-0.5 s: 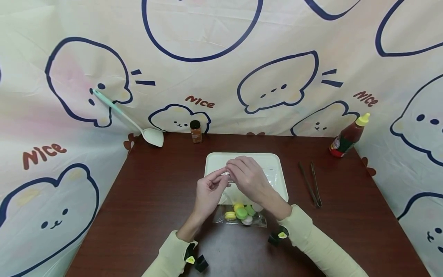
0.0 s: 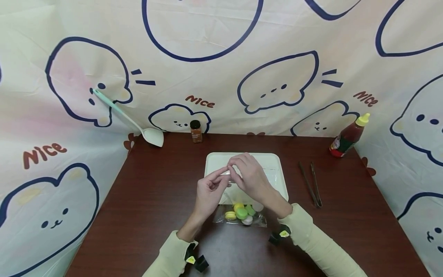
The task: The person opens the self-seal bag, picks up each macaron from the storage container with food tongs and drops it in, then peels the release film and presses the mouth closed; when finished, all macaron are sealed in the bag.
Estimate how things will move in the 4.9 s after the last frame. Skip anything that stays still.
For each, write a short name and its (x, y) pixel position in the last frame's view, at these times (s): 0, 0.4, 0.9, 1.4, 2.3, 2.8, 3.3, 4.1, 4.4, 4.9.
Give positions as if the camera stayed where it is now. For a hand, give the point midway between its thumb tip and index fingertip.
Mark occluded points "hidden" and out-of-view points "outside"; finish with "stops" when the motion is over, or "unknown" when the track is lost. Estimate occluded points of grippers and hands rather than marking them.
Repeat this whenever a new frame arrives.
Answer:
right hand: (224, 167) (222, 169) (224, 168) (227, 166) (225, 167) (226, 167) (226, 166) (232, 158) (236, 160) (241, 162)

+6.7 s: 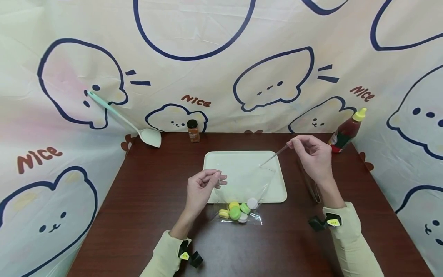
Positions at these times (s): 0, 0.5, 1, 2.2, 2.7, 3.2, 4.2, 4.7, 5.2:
thin release film strip: (269, 160) (291, 157) (320, 159) (343, 224) (338, 215) stops
left hand: (216, 174) (217, 174) (216, 174) (217, 173) (217, 173) (216, 173) (215, 172) (211, 168) (208, 167)
right hand: (288, 141) (317, 136) (348, 138) (333, 188) (331, 183) (297, 171) (260, 178) (259, 176) (255, 172)

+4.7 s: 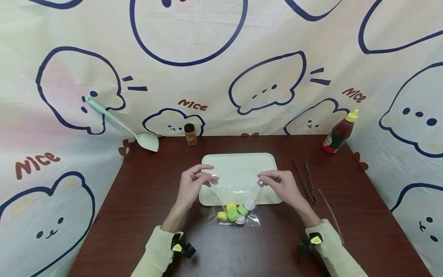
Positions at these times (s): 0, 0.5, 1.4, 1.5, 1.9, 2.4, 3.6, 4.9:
right hand: (255, 177) (251, 173) (255, 174) (255, 174) (255, 174) (255, 173) (213, 175) (216, 181)

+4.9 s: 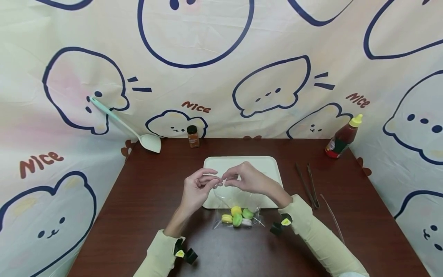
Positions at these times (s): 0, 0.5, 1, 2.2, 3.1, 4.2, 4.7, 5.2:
clear self-seal bag of macarons: (239, 202) (239, 202) (239, 202) (237, 201) (233, 202) (180, 200) (171, 189) (172, 185)
left hand: (214, 178) (214, 177) (213, 177) (211, 177) (204, 180) (152, 175) (145, 165) (149, 162)
right hand: (219, 184) (224, 186) (231, 185) (245, 182) (248, 179) (199, 179) (188, 168) (189, 165)

